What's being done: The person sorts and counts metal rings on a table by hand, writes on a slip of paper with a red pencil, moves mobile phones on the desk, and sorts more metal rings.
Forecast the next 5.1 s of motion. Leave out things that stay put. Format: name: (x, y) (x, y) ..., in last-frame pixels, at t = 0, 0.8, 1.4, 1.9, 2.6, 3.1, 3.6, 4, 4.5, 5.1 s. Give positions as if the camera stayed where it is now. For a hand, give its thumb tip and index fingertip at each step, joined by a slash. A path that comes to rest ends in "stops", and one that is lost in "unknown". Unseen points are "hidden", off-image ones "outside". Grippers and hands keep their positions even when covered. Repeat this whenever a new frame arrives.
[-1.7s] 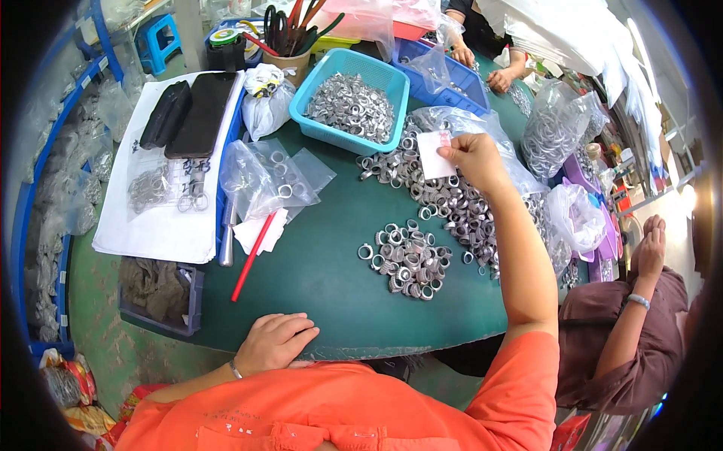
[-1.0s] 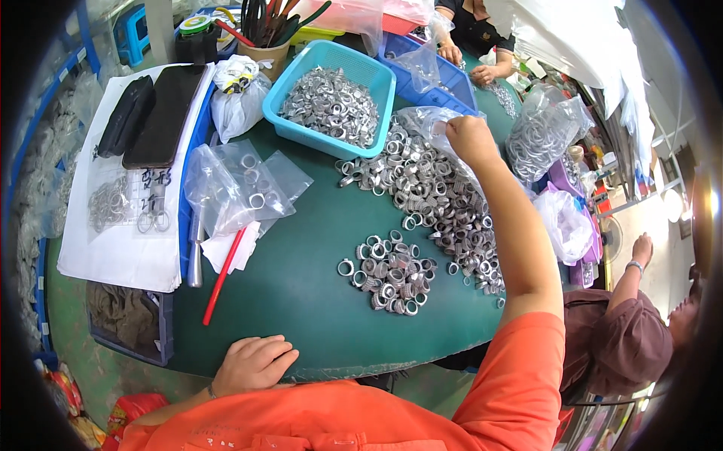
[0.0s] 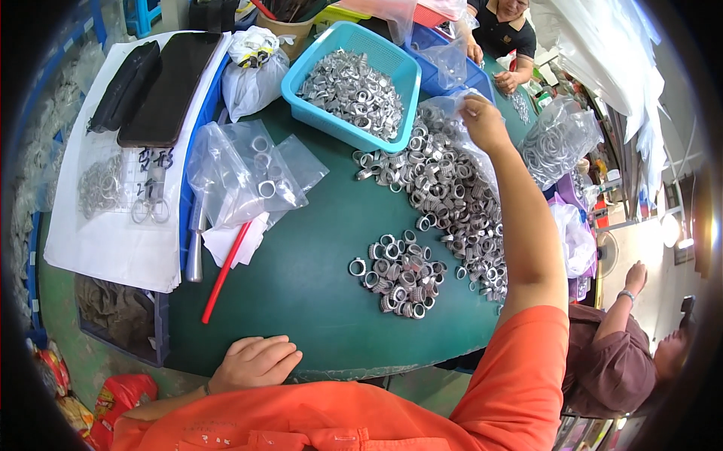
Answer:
white paper slip: (461, 106) (446, 121) (428, 118) hidden hidden hidden hidden hidden hidden hidden
open plastic bag of rings: (572, 240) (572, 240) (572, 240) (572, 240) (572, 240) (572, 240) (572, 240) (572, 240) (572, 240) (551, 244)
studded silver ring: hidden hidden hidden hidden (576, 253) (576, 253) (576, 253) (552, 271) (517, 334) (471, 300)
left hand: (286, 370)/(296, 357) (285, 376)/(295, 359) (275, 366)/(283, 353) (275, 370)/(284, 351) (277, 370)/(286, 353) (284, 378)/(286, 348) (339, 374)/(347, 357) (360, 362)/(373, 346) (459, 312)/(466, 302) (426, 274)/(437, 269)
right hand: (457, 116)/(455, 107) (449, 121)/(454, 121) (431, 122)/(437, 120) (442, 121)/(442, 116) (448, 131)/(452, 123) (471, 316)/(475, 311) (538, 242)/(548, 220) (521, 243)/(527, 231) (500, 309)/(509, 298) (544, 223)/(552, 221)

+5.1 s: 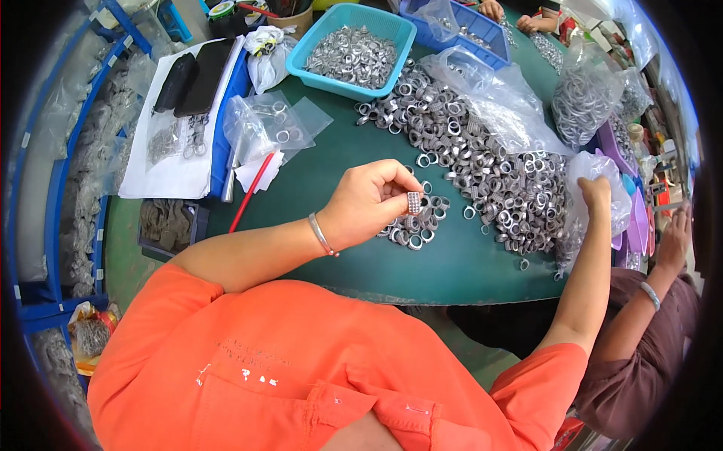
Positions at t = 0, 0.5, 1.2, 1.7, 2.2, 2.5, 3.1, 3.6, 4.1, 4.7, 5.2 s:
studded silver ring: (413, 203) (409, 201) (422, 195) (431, 195) hidden hidden hidden hidden hidden hidden hidden
left hand: (407, 196)/(416, 192) (397, 203)/(406, 196) (407, 201)/(415, 195) (413, 198)/(422, 192) (462, 71)/(473, 70) (452, 82)/(460, 81) (483, 59)/(487, 52) (478, 147)/(486, 145) (458, 171)/(469, 168) (337, 195)/(343, 191) (351, 201)/(358, 198)
right hand: (582, 179)/(593, 180) (615, 193)/(618, 191) (545, 242)/(549, 224) (445, 246)/(446, 235) (443, 247)/(443, 240) (444, 245)/(443, 238) (449, 243)/(450, 236) (621, 224)/(617, 219) (633, 196)/(634, 202) (612, 181)/(610, 182) (616, 196)/(624, 179)

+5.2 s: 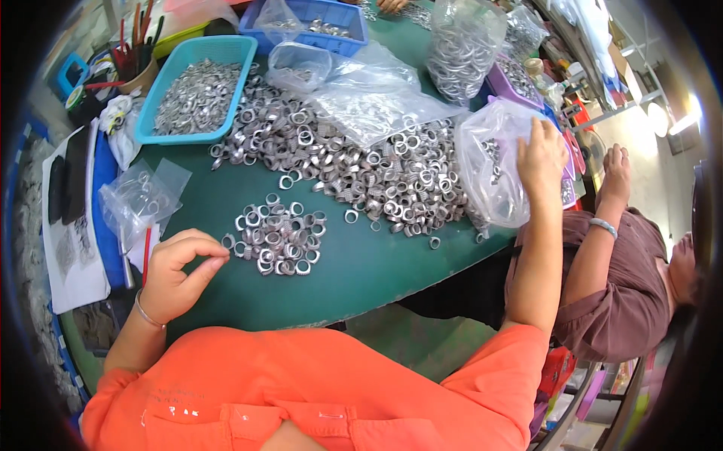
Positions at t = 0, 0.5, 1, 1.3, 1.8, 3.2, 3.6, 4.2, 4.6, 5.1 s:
open plastic bag of rings: (497, 163) (505, 168) (505, 168) (505, 168) (513, 161) (510, 159) (511, 166) (497, 145) stops
black glasses case: (56, 189) (56, 189) (59, 169) (50, 195) (57, 216) (52, 237) stops
smartphone: (76, 176) (76, 176) (76, 176) (76, 176) (76, 176) (76, 176) (76, 176) (72, 183) (84, 154) (82, 155)
left hand: (215, 261)/(219, 257) (58, 219)/(55, 209) (67, 168)/(51, 155) (54, 196)/(43, 181) (59, 210)/(49, 197) unknown
right hand: (518, 141)/(523, 121) (340, 227)/(338, 219) (295, 290)/(296, 287) (287, 286)/(288, 283) (461, 169)/(460, 156) (568, 123)/(581, 146) (551, 144)/(555, 176) (457, 124)/(481, 123) (461, 129)/(484, 129) (463, 130)/(484, 130)

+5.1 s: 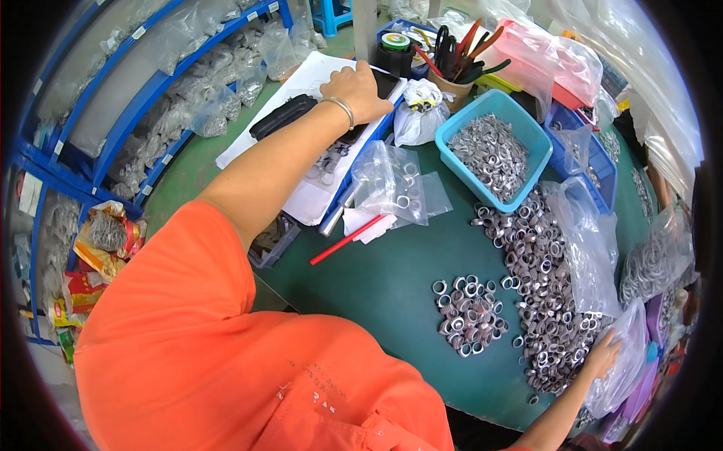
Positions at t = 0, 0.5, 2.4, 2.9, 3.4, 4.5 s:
open plastic bag of rings: (617, 361) (620, 364) (605, 379) (613, 377) hidden (614, 372)
black glasses case: (282, 117) (282, 117) (282, 117) (282, 117) (318, 87) (317, 94)
smartphone: (376, 94) (361, 106) stops
left hand: (384, 105)/(357, 74) (356, 58)/(335, 47) (357, 61)/(362, 40) (438, 229)/(451, 209) (305, 88)/(305, 69) (487, 297)/(499, 284)
right hand: (612, 330)/(621, 339) (614, 334)/(623, 343) (598, 395)/(594, 385) (637, 352)/(650, 340) unknown

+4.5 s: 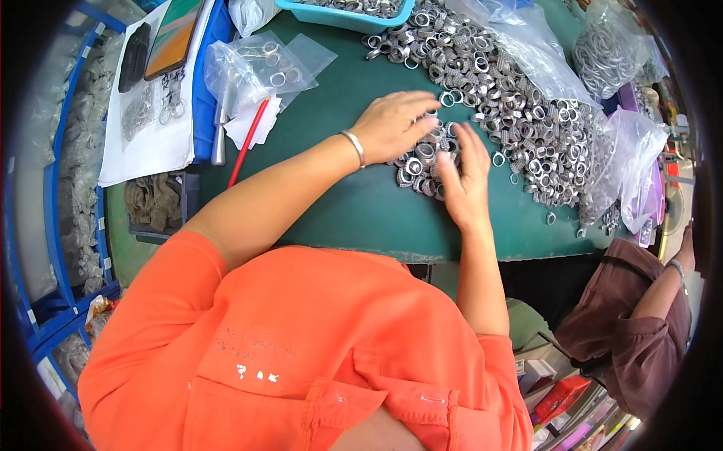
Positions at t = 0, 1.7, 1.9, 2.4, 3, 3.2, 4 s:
small pile of metal rings: (429, 160) (416, 174) stops
studded silver ring: hidden (400, 118) (414, 136) (418, 152) (423, 173) (426, 177) hidden
studded silver ring: hidden hidden hidden (444, 159) (434, 175) (435, 185) (470, 178)
left hand: (430, 124)/(436, 105) (402, 109)/(401, 107) (417, 130)/(414, 125) (418, 142)/(414, 139) (419, 162)/(432, 157) (421, 169)/(438, 163) (422, 144)/(437, 138)
right hand: (437, 160)/(458, 131) (446, 165)/(441, 155) (480, 129)/(473, 114) (444, 152)/(440, 146) (433, 169)/(434, 166) (437, 174)/(436, 170) (471, 176)/(471, 168)

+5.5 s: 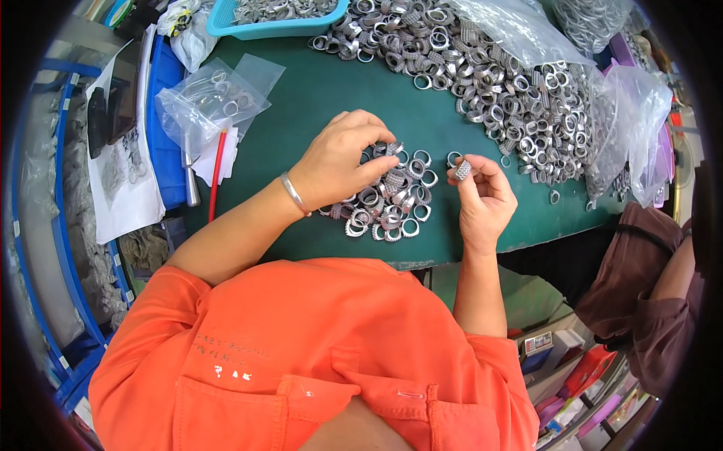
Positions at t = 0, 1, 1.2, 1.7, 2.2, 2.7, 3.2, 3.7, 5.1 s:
studded silver ring: (462, 170) (430, 185) (430, 187) (418, 196) hidden hidden hidden hidden hidden
studded silver ring: (381, 151) (418, 181) (418, 182) (405, 194) hidden hidden hidden hidden hidden
studded silver ring: hidden hidden hidden hidden hidden hidden (489, 125) (438, 175) (429, 183)
left hand: (386, 162)/(390, 136) (412, 194)/(418, 165) (414, 199)/(419, 168) (403, 202)/(414, 178) (388, 194)/(394, 166) (400, 188)/(404, 158) (373, 167)/(386, 140) (395, 186)/(404, 154) (393, 190)/(399, 163)
right hand: (459, 167)/(465, 156) (430, 181)/(451, 176) (433, 184)/(462, 176) (420, 191)/(426, 182) (487, 138)/(490, 134) (454, 181)/(457, 173) (481, 124)/(488, 125) (443, 186)/(463, 178) (429, 180)/(441, 171)

